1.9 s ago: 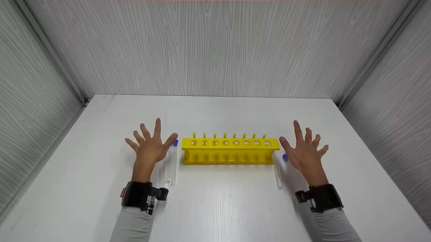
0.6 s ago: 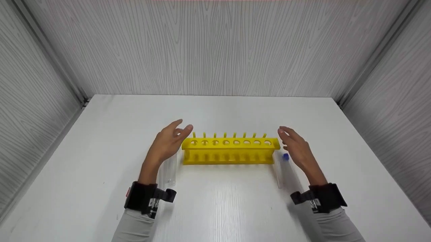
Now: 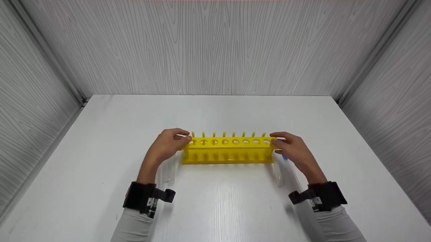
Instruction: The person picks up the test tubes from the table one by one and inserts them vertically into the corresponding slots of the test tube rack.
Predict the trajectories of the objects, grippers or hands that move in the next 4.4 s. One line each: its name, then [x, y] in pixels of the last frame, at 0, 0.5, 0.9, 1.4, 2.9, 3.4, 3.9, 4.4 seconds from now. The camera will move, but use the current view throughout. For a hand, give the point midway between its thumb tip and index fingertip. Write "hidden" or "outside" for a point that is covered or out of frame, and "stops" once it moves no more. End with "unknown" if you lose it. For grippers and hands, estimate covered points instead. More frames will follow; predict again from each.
right hand: [268, 134] [268, 135] [268, 135] [268, 135] [283, 145] [286, 159] [287, 166] [287, 166]

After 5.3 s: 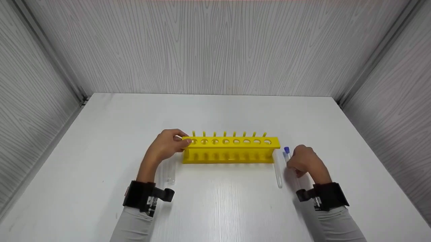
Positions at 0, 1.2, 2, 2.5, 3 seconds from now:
clear test tube with blue cap: [292, 171] [291, 155] [290, 143] [286, 141] [285, 140]
right hand: [287, 162] [287, 144] [287, 132] [284, 131] [281, 131]

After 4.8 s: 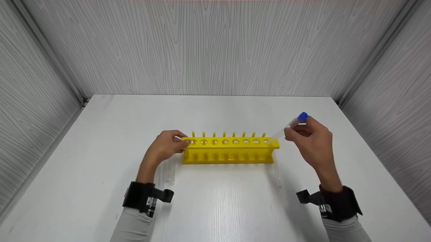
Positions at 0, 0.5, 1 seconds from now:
clear test tube with blue cap: [286, 130] [280, 130] [273, 134]
right hand: [285, 126] [277, 126] [272, 130]

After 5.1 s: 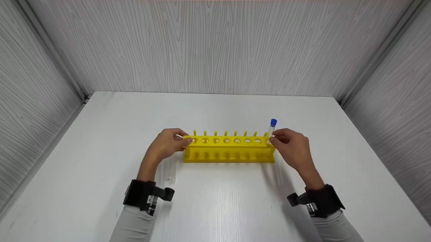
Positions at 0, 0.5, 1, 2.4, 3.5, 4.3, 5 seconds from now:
right hand: [269, 133] [275, 130] [284, 130] [273, 151] [273, 154] [274, 155] [277, 153]

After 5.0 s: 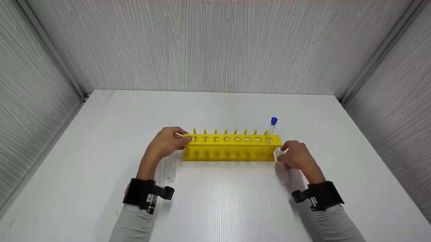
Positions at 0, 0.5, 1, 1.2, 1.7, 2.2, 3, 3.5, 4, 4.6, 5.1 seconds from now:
clear test tube with blue cap: [283, 162] [285, 158] [287, 155] [288, 152] [288, 148] [286, 144] [280, 146] [279, 144] [279, 141] [280, 135] [280, 129]
right hand: [277, 151] [279, 148] [282, 145] [283, 143] [283, 139] [282, 136] [278, 138] [277, 137] [278, 136] [280, 132] [279, 126]

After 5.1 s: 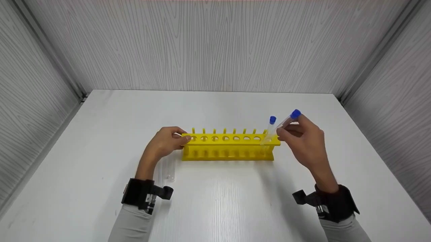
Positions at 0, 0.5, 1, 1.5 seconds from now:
clear test tube with blue cap: [279, 128] [275, 126] [269, 127] [265, 131]
right hand: [278, 125] [274, 123] [267, 124] [262, 127]

